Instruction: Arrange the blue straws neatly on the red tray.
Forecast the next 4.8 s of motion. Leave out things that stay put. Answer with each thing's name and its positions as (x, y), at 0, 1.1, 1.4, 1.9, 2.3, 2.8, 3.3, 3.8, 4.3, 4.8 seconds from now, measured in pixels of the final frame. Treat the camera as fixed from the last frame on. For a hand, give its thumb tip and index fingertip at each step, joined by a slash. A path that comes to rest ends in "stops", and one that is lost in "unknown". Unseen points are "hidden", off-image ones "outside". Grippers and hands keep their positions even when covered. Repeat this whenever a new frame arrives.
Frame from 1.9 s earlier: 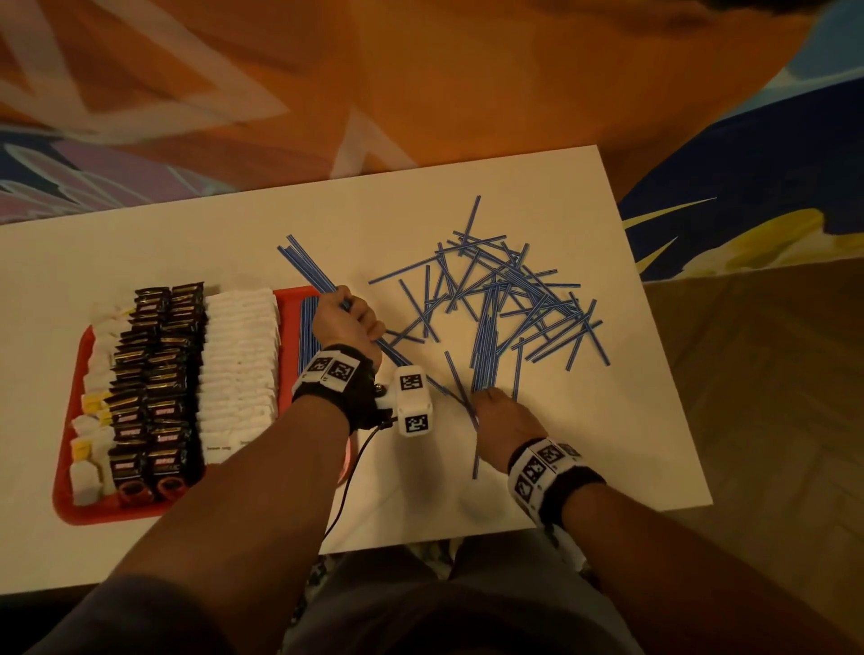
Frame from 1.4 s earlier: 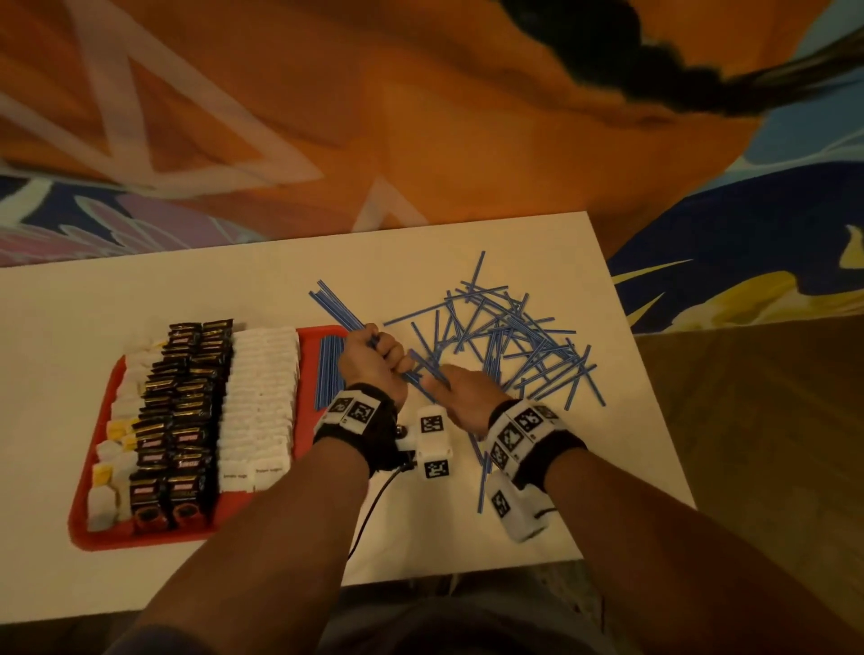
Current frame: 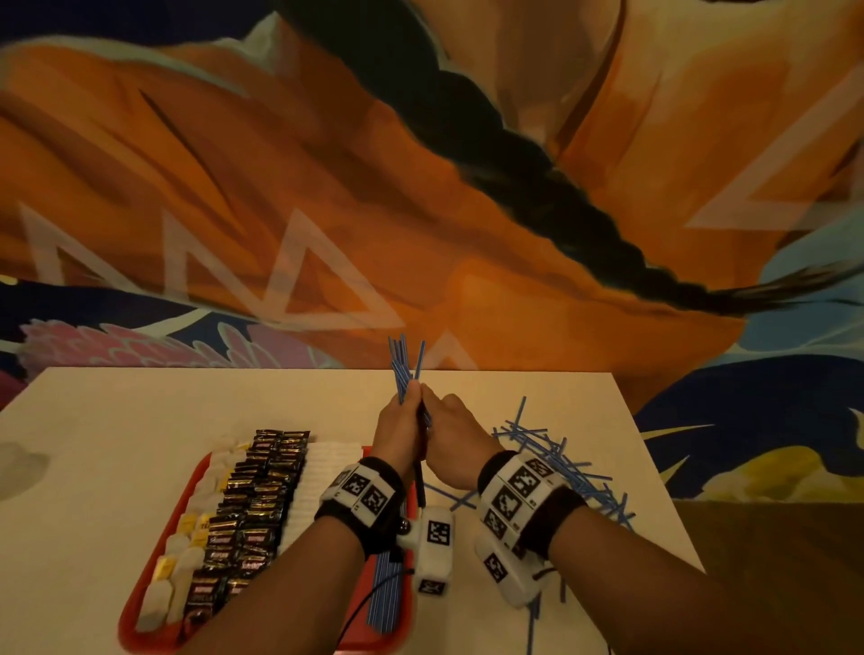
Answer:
bundle of blue straws: (410, 416) (415, 409) (380, 370) (388, 339) (393, 338) (395, 353) (400, 349) (401, 338) (394, 334) (383, 345)
left hand: (415, 378)/(434, 393) (430, 383)/(418, 404) (393, 331)/(389, 363) (402, 313)/(414, 331) (412, 326)/(417, 347) (411, 354)/(392, 364) (392, 355)/(389, 328) (391, 336)/(393, 327) (390, 312)/(392, 324) (340, 296)/(346, 328)
right hand: (427, 437)/(410, 392) (400, 321)/(384, 331) (416, 350)/(407, 367) (428, 362)/(385, 407) (418, 334)/(391, 378) (391, 327)/(399, 347) (410, 346)/(422, 358) (412, 333)/(433, 346) (408, 250)/(389, 282) (403, 353)/(398, 362)

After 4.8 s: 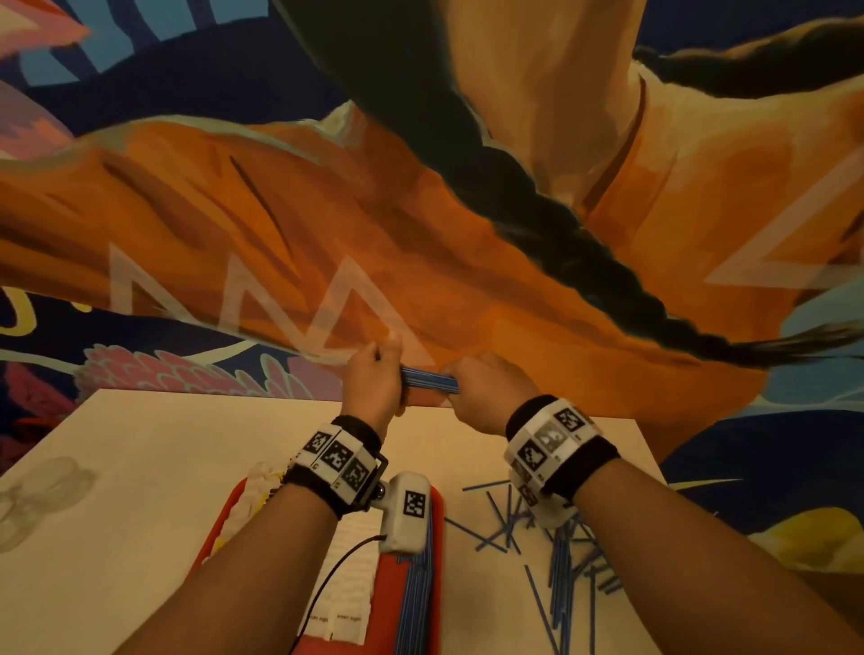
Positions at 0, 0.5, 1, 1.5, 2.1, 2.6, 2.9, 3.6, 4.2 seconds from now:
bundle of blue straws: (432, 381) (428, 413) (414, 508) (415, 617) (413, 621) (410, 619) (416, 614) (401, 598) (401, 598)
loose pile of blue straws: (563, 544) (563, 544) (563, 544) (563, 544) (563, 544) (563, 544) (563, 544) (563, 544) (654, 467)
left hand: (396, 335)/(400, 364) (396, 371)/(395, 395) (416, 496)/(421, 503) (405, 600)/(391, 597) (405, 602)/(390, 594) (390, 650)/(399, 615) (421, 602)/(427, 575) (520, 573)/(526, 550) (564, 560)/(531, 510)
right hand: (450, 389)/(445, 396) (446, 430)/(441, 423) (415, 547)/(419, 508) (419, 654)/(429, 631) (435, 633)/(430, 626) (417, 633)/(412, 601) (446, 613)/(442, 585) (554, 616)/(565, 599) (624, 582)/(631, 549)

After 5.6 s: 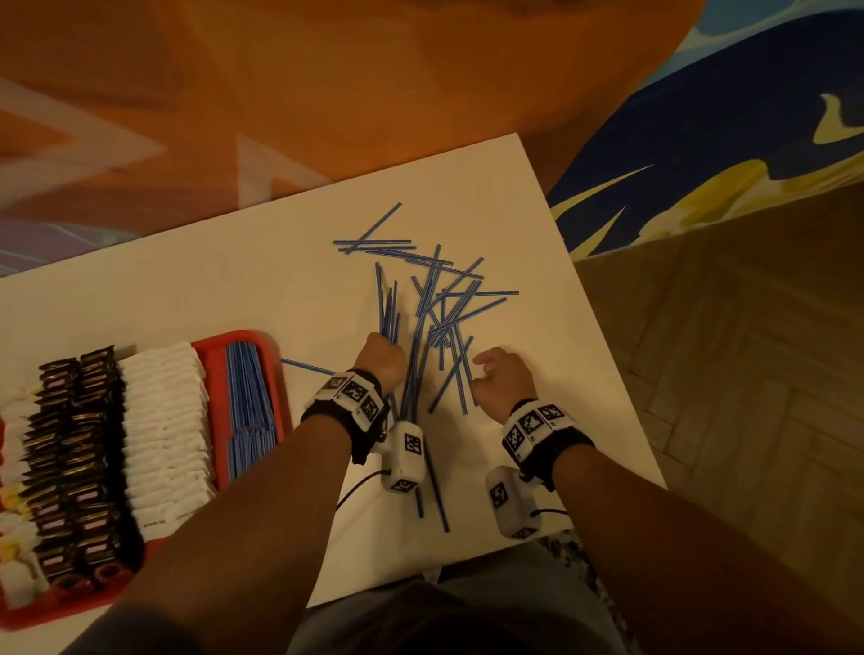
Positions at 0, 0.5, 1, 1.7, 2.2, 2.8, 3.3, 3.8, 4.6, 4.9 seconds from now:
bundle of blue straws: (387, 340) (383, 347) (396, 371) (373, 360) (295, 323) (95, 270) outside outside outside outside
left hand: (392, 348)/(385, 349) (381, 362)/(390, 365) (392, 384)/(400, 394) (399, 354)/(374, 390) (324, 279)/(324, 328) (89, 174)/(88, 272) outside outside (89, 248)/(37, 334) outside
right hand: (478, 386)/(473, 365) (467, 357)/(459, 348) (404, 307)/(401, 312) (370, 258)/(351, 308) (280, 216)/(288, 215) (189, 381)/(176, 399) (135, 423)/(110, 433) (95, 455)/(53, 405) outside (19, 159)/(58, 245)

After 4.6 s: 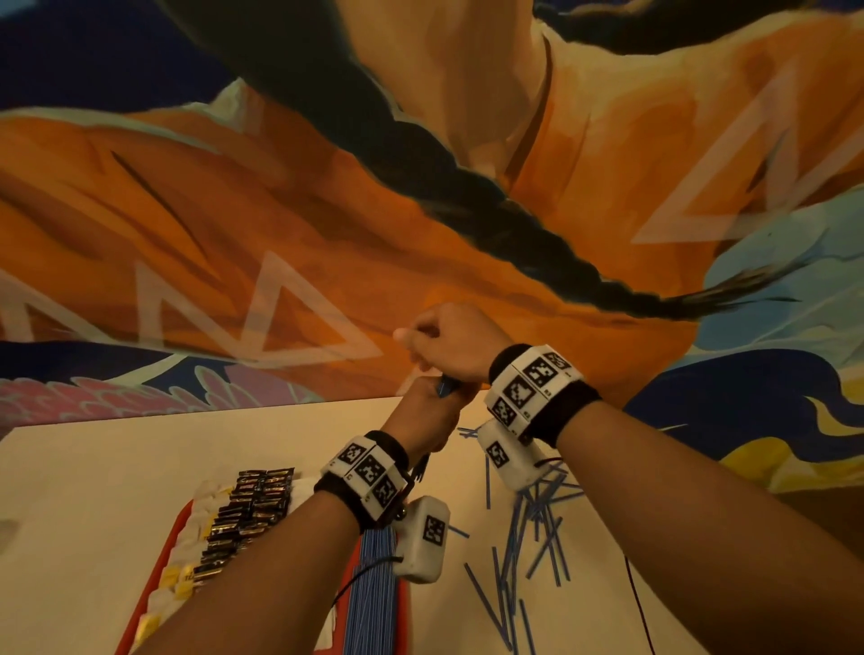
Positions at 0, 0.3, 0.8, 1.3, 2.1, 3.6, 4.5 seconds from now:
bundle of blue straws: (440, 396) (425, 369) (432, 372) (438, 377) (432, 373) (394, 410) (363, 519)
left hand: (470, 381)/(452, 405) (451, 338)/(433, 369) (464, 359)/(451, 386) (448, 382)/(439, 396) (420, 372)/(423, 365) (344, 387)/(343, 403) (366, 509)/(369, 516)
right hand: (396, 327)/(403, 348) (464, 351)/(443, 380) (455, 362)/(415, 393) (426, 324)/(444, 363) (446, 372)/(458, 382) (418, 413)/(414, 406) (356, 572)/(377, 523)

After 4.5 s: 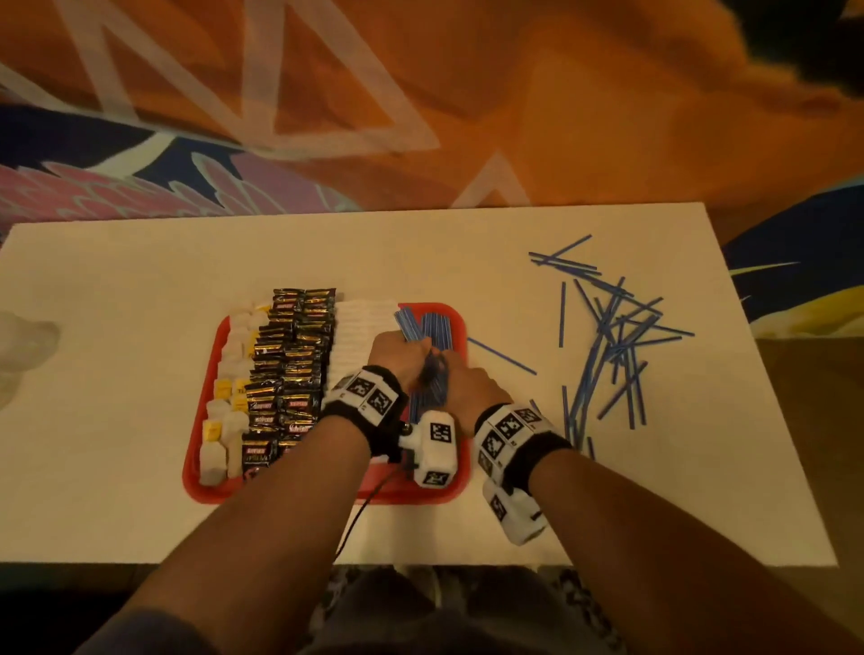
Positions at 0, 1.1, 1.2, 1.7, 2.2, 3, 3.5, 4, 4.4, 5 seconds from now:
bundle of blue straws: hidden hidden hidden hidden hidden (617, 371) (619, 364) (625, 344) stops
loose pile of blue straws: (616, 331) (616, 331) (616, 331) (616, 331) (616, 331) (626, 321) (614, 307) (651, 323) (662, 325) (678, 340)
left hand: (428, 343)/(432, 352) (414, 348)/(414, 348) (413, 360)/(419, 365) (461, 361)/(474, 344) (526, 392)/(547, 381) (593, 395)/(593, 373) (576, 282)/(567, 244) (646, 344)/(611, 304) (629, 363)/(613, 325) (614, 351)/(604, 337)
right hand: (420, 408)/(439, 357) (446, 377)/(432, 363) (444, 380)/(430, 365) (506, 404)/(512, 378) (574, 429)/(576, 420) (644, 383)/(628, 365) (638, 381)/(615, 344) (643, 374)/(628, 366) (674, 377)/(667, 368) (667, 386)/(660, 376)

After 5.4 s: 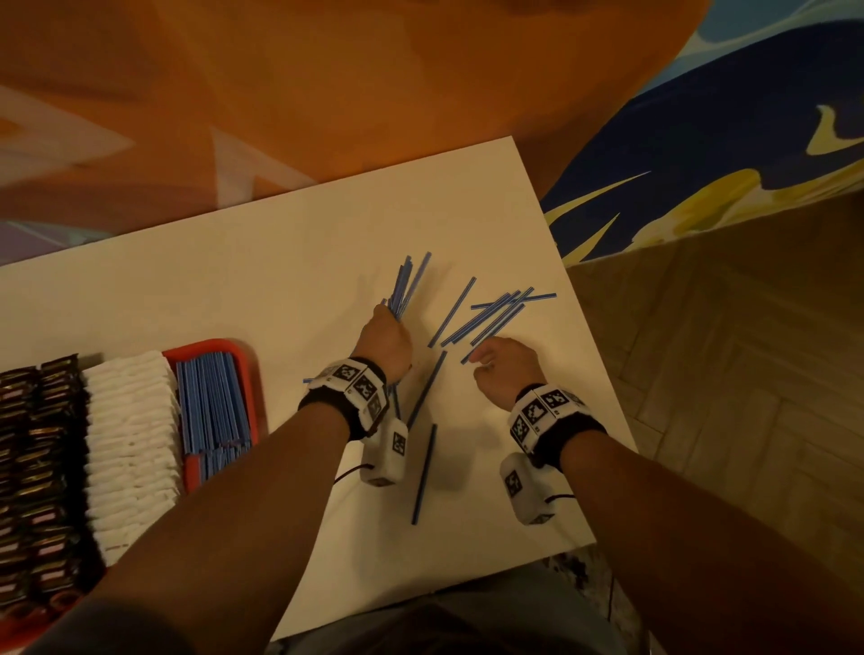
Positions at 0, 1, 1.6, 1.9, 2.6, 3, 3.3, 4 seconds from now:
bundle of blue straws: (394, 319) (345, 341) (260, 349) (185, 328) outside (68, 419) (74, 410) outside
small bunch of blue straws: hidden hidden hidden (263, 408) (207, 398) (117, 342) (66, 359) hidden
left hand: (398, 321)/(391, 319) (357, 371)/(358, 364) (240, 278)/(267, 333) (157, 266)/(187, 323) outside outside/(97, 381) (45, 324)/(115, 364) outside
right hand: (483, 371)/(469, 363) (334, 271)/(316, 286) (285, 361)/(300, 334) (263, 421)/(256, 422) (195, 409)/(201, 434) (109, 377)/(152, 376) (111, 419)/(129, 367) (131, 475)/(101, 375)

